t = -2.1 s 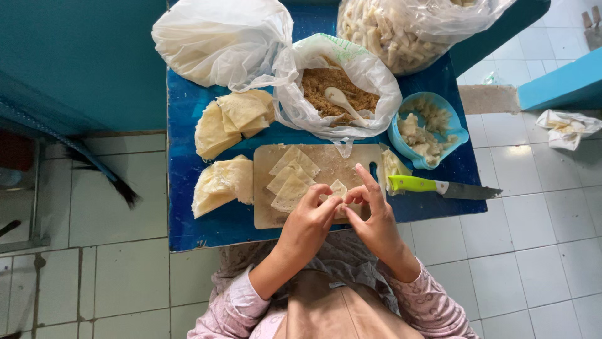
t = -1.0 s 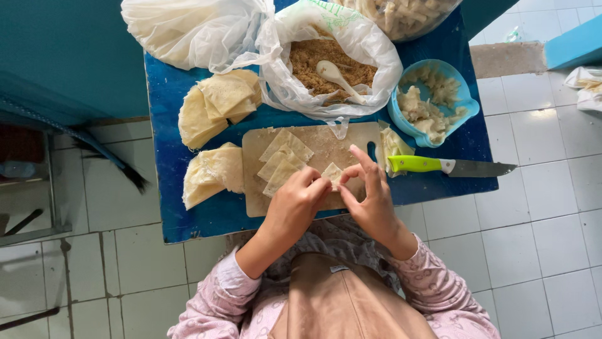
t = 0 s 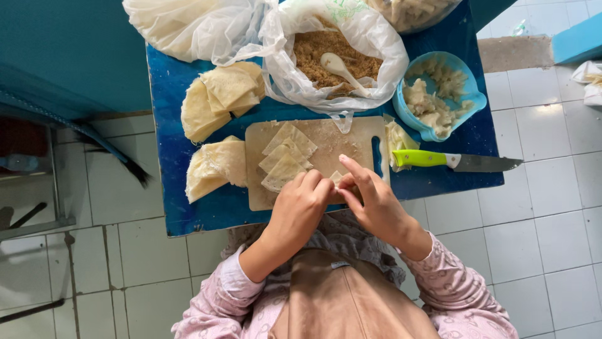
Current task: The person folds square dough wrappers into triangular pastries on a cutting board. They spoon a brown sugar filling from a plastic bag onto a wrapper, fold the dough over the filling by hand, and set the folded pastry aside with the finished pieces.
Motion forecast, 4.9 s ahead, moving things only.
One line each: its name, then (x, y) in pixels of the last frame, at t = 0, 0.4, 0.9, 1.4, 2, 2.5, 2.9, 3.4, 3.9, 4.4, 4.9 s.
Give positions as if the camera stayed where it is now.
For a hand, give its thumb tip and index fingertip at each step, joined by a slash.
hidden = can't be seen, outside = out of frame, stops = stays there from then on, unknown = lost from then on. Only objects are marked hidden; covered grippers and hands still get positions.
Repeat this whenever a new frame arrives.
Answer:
dough wrapper: (336, 180) (337, 180) (336, 178) (336, 176) (330, 161) hidden hidden hidden hidden hidden hidden
dough wrapper: (279, 176) (279, 176) (279, 176) (279, 176) (279, 176) (279, 176) (287, 177) (333, 173) stops
left hand: (329, 193)/(328, 190) (329, 188)/(327, 184) (324, 196)/(329, 176) (321, 198)/(330, 171) (276, 176)/(268, 151) (264, 175)/(266, 158) (273, 166)/(269, 161) (272, 166)/(268, 159) (325, 182)/(315, 176) (323, 183)/(319, 178) (321, 184)/(320, 172)
right hand: (342, 193)/(344, 158) (341, 192)/(346, 168) (340, 187)/(344, 176) (345, 186)/(351, 167) (341, 162)/(340, 137) unknown

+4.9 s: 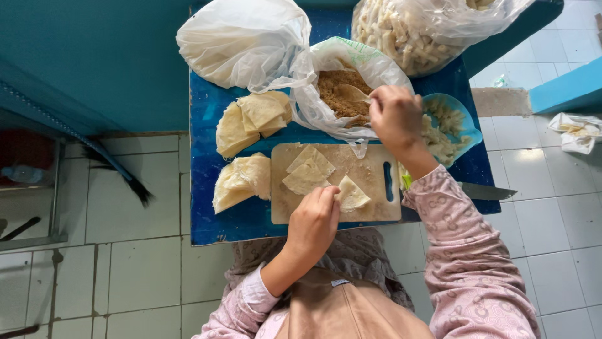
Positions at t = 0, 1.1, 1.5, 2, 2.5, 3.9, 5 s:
white plastic spoon: (357, 95) (371, 110) (360, 196) (355, 208) (344, 87) stops
dough wrapper: (351, 195) (344, 198) (339, 197) (344, 195) (347, 197) (343, 196) (340, 195)
left hand: (337, 203)/(337, 191) (328, 201)/(327, 186) (326, 204)/(323, 183) (334, 201)/(322, 170) (338, 203)/(335, 173) (339, 206)/(334, 194) (333, 221)/(338, 203)
right hand: (372, 100)/(373, 100) (397, 108)/(390, 108) (387, 193)/(382, 191) (377, 227)/(371, 218) (370, 150)/(372, 128) (361, 201)/(363, 190) (351, 212)/(350, 203)

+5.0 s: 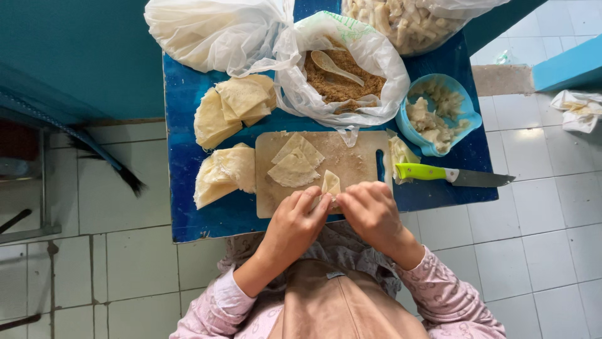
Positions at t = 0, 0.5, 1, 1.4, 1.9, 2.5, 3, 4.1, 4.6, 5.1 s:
torn dough wrapper: (293, 169) (293, 169) (293, 169) (293, 169) (293, 169) (293, 169) (293, 169) (293, 169) (293, 171) (342, 185)
left hand: (323, 213)/(328, 194) (327, 197)/(324, 192) (322, 195)/(322, 190) (322, 192)/(325, 186) (321, 213)/(325, 198) (317, 209)/(323, 192) (316, 207)/(324, 181) (274, 155)/(269, 152) (279, 153)/(273, 149) (273, 153)/(272, 148)
right hand: (342, 203)/(341, 193) (338, 198)/(342, 193) (338, 197)/(337, 190) (338, 191)/(338, 185) (336, 207)/(338, 198) stops

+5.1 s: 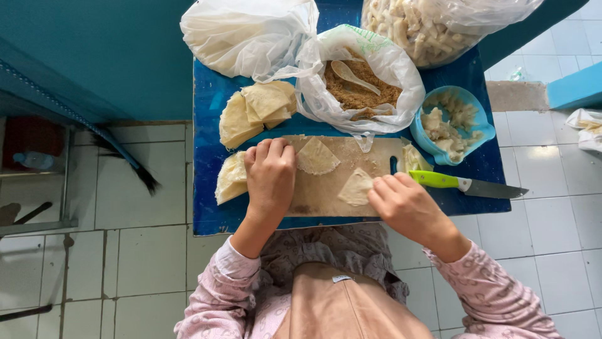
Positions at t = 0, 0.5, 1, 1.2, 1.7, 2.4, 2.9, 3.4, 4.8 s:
white plastic spoon: (352, 77) (352, 77) (352, 77) (352, 77) (351, 75) (350, 77) (383, 85) (377, 90) (373, 104)
torn dough wrapper: (357, 188) (371, 187) (385, 186) stops
dough wrapper: (316, 156) (316, 156) (322, 163) (324, 174) (325, 186) (321, 187) stops
left hand: (291, 155)/(289, 151) (299, 162)/(297, 158) (310, 166)/(305, 157) (313, 177)/(309, 166) (307, 193)/(307, 177) (307, 191)/(306, 179) (303, 193)/(303, 179) stops
right hand: (381, 202)/(378, 197) (355, 183)/(345, 165) (343, 186)/(336, 172) (346, 202)/(338, 186) (370, 84)/(370, 84) (363, 88)/(368, 86) (397, 83)/(400, 79) (395, 81)/(392, 81) (402, 101)/(396, 100)

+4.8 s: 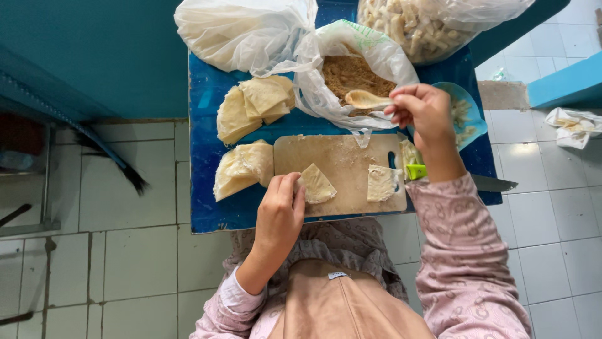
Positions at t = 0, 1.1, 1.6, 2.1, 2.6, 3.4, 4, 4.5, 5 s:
white plastic spoon: (369, 100) (338, 179) (359, 76) stops
left hand: (302, 189)/(298, 175) (305, 191)/(300, 172) (307, 192)/(305, 178) (308, 192)/(306, 188) (305, 196)/(309, 186) (311, 188)/(306, 184) (307, 184)/(302, 181) (302, 207)/(304, 197) (301, 213)/(304, 186)
right hand: (398, 97)/(392, 96) (351, 200)/(352, 195) (342, 199)/(334, 186) (330, 191)/(324, 181) (325, 196)/(322, 185) (321, 193)/(323, 189) (321, 188)/(324, 183) (322, 199)/(322, 191) (319, 201)/(317, 189)

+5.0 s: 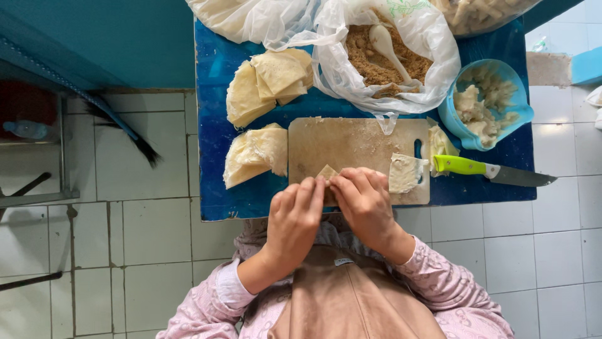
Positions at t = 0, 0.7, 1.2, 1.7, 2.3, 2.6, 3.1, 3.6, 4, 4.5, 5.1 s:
torn dough wrapper: (405, 173) (405, 173) (405, 173) (405, 173) (403, 169) (405, 175) (405, 175) (405, 175) (405, 175) (404, 163) (439, 140)
dough wrapper: (326, 175) (334, 162) (339, 153) hidden hidden hidden hidden hidden hidden hidden hidden
small stack of dough wrappers: hidden hidden hidden hidden hidden hidden (296, 140) (316, 154) (321, 162) (317, 164) (339, 171)
left hand: (315, 202)/(320, 175) (313, 196)/(322, 169) (304, 179)/(303, 151) (319, 181)/(312, 157) (280, 168)/(254, 147) (286, 164)/(251, 134) (284, 171)/(261, 135) (287, 169)/(312, 132) (316, 170)/(321, 137) (304, 163)/(310, 135) (299, 164)/(335, 139)
right hand: (334, 190)/(333, 178) (346, 198)/(338, 173) (353, 157)/(354, 147) unknown

